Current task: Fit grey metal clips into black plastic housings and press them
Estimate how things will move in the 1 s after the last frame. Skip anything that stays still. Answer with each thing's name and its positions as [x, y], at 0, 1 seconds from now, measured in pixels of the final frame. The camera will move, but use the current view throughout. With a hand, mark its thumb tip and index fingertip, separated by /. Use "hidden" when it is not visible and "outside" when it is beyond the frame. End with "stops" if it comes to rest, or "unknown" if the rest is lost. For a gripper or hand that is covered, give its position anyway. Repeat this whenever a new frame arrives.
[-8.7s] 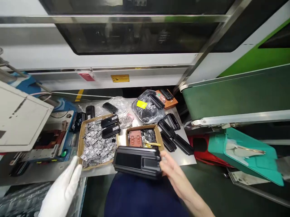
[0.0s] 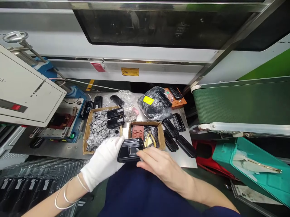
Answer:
black plastic housing: [130, 150] [121, 149]
grey metal clip: [134, 151] [123, 149]
left hand: [123, 153]/[125, 143] [113, 151]/[114, 138]
right hand: [139, 163]/[138, 156] [130, 148]/[129, 140]

